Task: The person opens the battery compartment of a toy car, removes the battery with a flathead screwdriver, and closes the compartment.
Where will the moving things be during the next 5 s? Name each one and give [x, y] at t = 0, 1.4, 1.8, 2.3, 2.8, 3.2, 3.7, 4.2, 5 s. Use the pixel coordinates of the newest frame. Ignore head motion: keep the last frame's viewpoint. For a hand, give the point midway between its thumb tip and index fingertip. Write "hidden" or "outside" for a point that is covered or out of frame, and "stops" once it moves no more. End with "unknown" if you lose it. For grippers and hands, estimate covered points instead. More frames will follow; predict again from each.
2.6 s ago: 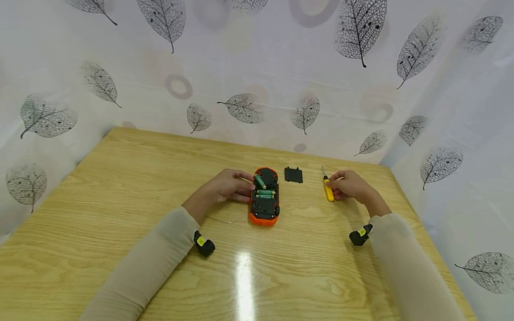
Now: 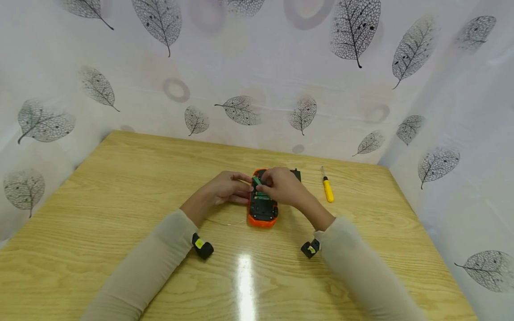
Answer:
green AA battery: [258, 183] [289, 178] [305, 182] [300, 186] stops
right hand: [258, 187] [290, 182] [306, 185] [301, 189] [301, 189] [300, 187] [286, 187] [275, 192] [271, 196]

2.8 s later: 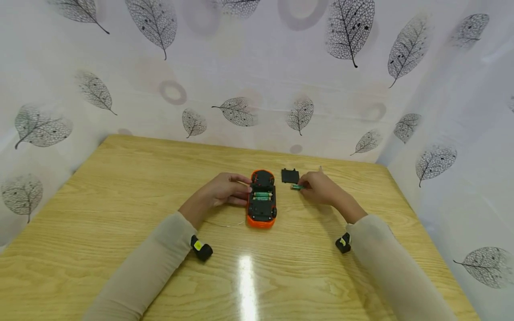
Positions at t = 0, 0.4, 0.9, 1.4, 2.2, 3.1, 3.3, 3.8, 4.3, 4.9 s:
right hand: [299, 189] [298, 187] [284, 187] [273, 192] [269, 196] [269, 196] [269, 196] [270, 194] [269, 196] [274, 191]

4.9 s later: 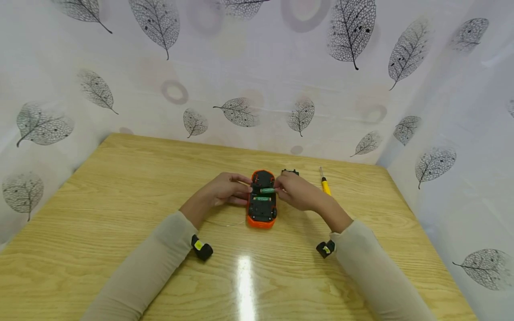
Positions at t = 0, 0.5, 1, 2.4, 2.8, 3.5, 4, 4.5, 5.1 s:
green AA battery: [268, 190] [283, 185] [302, 189] [299, 195] hidden hidden hidden hidden hidden
right hand: [275, 191] [290, 186] [307, 190] [304, 196] [292, 195] [272, 200] [267, 201] [267, 201] [277, 196]

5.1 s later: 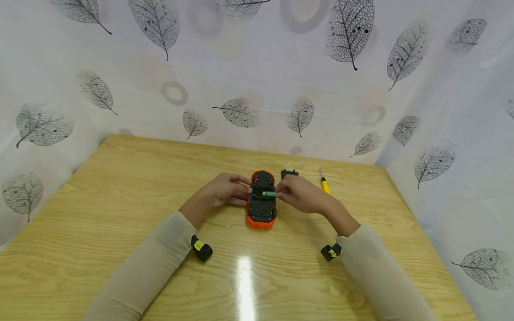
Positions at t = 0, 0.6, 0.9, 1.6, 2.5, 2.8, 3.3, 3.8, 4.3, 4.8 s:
green AA battery: [270, 193] [288, 194] [295, 197] [301, 203] stops
right hand: [276, 196] [293, 197] [300, 199] [306, 204] [307, 206] [308, 201] [306, 191] [300, 182] [296, 175] [295, 172]

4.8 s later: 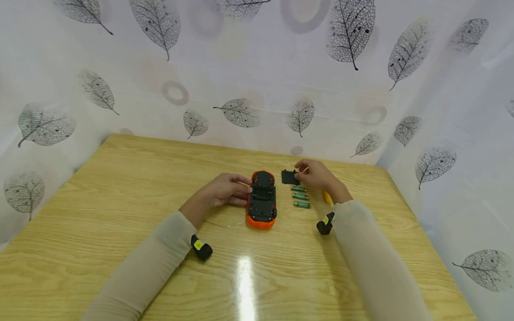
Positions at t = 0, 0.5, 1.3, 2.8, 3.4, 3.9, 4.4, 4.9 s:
black battery cover: [290, 177] [290, 177] [291, 176] [290, 171] [278, 180] [268, 187] [262, 190] [262, 191]
right hand: [295, 172] [291, 173] [291, 174] [292, 165] [279, 174] [269, 181] [264, 184] [266, 186]

